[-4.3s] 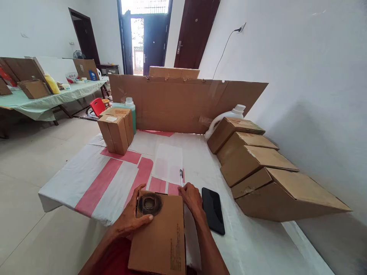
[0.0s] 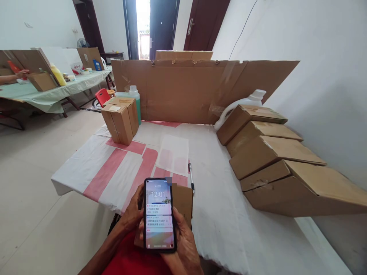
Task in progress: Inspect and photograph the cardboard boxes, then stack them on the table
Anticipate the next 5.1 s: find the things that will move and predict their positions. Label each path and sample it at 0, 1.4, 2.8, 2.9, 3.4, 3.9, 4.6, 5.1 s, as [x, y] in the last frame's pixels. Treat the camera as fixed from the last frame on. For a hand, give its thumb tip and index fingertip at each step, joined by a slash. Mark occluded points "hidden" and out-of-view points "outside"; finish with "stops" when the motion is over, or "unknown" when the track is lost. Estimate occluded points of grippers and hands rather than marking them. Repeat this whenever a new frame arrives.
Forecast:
small flat cardboard box with printed text: hidden [154, 194] [108, 137] stops
taped cardboard box with torn corner: [295, 189] [295, 189] [295, 189] [295, 189] [295, 189] [332, 204] [136, 168] [156, 162]
black smartphone: [159, 215] [213, 201] [217, 206] stops
right hand: [170, 206]/[154, 205] [216, 205]/[220, 202] [116, 144]/[122, 133] [131, 154]/[134, 144] outside [322, 233]/[315, 219] [144, 213]/[142, 194] [178, 171]/[176, 161]

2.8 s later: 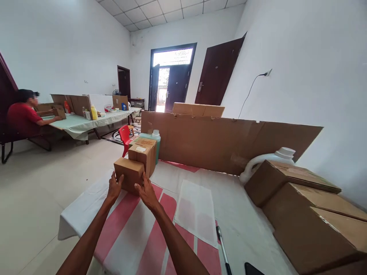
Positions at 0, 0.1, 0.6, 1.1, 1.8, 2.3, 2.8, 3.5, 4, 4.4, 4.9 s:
taped cardboard box with torn corner: [327, 246] [327, 246] [327, 246] outside [159, 224] [183, 222] [201, 228] [204, 217] [202, 250] [204, 258] [204, 272]
clear pen with black grip: [222, 247] [222, 247] [222, 247] [222, 247] [222, 247] [222, 247] [222, 247] [222, 247] [222, 247] [222, 247] outside
left hand: [123, 173]/[116, 171] [122, 179]/[113, 175] outside/[233, 240] unknown
right hand: [136, 184]/[142, 173] [150, 201]/[153, 188] unknown

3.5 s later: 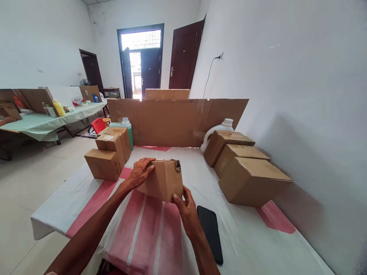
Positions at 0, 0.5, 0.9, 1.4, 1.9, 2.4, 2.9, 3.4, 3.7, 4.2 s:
taped cardboard box with torn corner: [161, 180] [155, 198] [157, 205] [157, 216] [161, 222] [160, 220] [154, 217] stops
clear pen with black grip: [183, 201] [183, 201] [183, 201] [209, 204] [198, 210] [204, 212] [182, 199] [181, 212] stops
black smartphone: [210, 232] [210, 232] [210, 232] [210, 232] [210, 232] [210, 232] [210, 232] [204, 228] [198, 230] [202, 240]
left hand: [154, 165]/[157, 160] [141, 175]/[148, 175] [151, 186]/[153, 172] [159, 198]/[155, 183] [165, 215]/[159, 187] [166, 213]/[160, 187] [162, 210]/[157, 187] [161, 211]/[157, 188] stops
right hand: [176, 192]/[177, 184] [157, 222]/[169, 207] [180, 207]/[181, 210] [195, 196]/[195, 202] [179, 198]/[176, 198] [184, 205]/[181, 210] [181, 211]/[182, 215] [198, 224]/[214, 228] [196, 222]/[202, 227] [223, 221]/[192, 215]

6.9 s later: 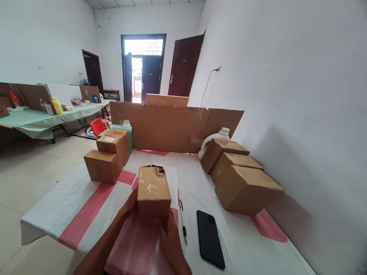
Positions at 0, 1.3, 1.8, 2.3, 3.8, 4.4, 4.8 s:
taped cardboard box with torn corner: [154, 194] [94, 179] [86, 178] stops
cardboard box with black-marked corner hole: [247, 189] [247, 189] [247, 189] hidden [160, 185] [159, 197] [155, 201]
right hand: [160, 219]/[165, 204] [107, 184]/[104, 191] [268, 215]/[269, 212] [271, 213]/[251, 206] unknown

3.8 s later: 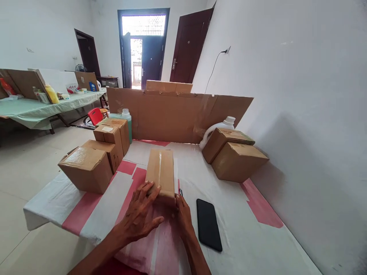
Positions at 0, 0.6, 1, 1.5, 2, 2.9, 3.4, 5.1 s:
cardboard box with black-marked corner hole: [160, 176] [159, 188] [155, 192] [153, 204] [155, 206] [164, 215] [161, 214] hidden
clear pen with black grip: [181, 192] [181, 192] [181, 192] [181, 192] [187, 203] [210, 205] [193, 193] hidden
black smartphone: [209, 224] [209, 224] [209, 224] [209, 224] [209, 224] [209, 224] [209, 224] [143, 262]
left hand: [161, 215]/[159, 187] [146, 181]/[141, 161] [145, 182]/[141, 168] [148, 193]/[143, 171] [152, 198]/[144, 173] [159, 208]/[154, 180] [158, 207]/[152, 179] unknown

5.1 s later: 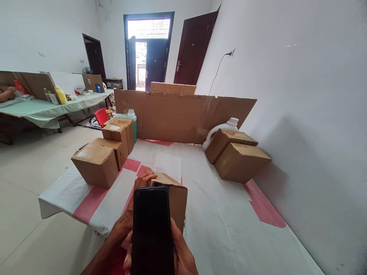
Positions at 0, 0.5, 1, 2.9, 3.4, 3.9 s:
cardboard box with black-marked corner hole: hidden hidden hidden [155, 176] [159, 181] [132, 203]
black smartphone: [153, 231] [157, 225] [166, 227] [216, 209] [211, 209] [211, 209]
right hand: [167, 213]/[139, 216] [171, 212]/[139, 224] [178, 214]/[148, 220] [207, 208]/[227, 212] [158, 202]/[169, 188] [155, 215]/[150, 200]

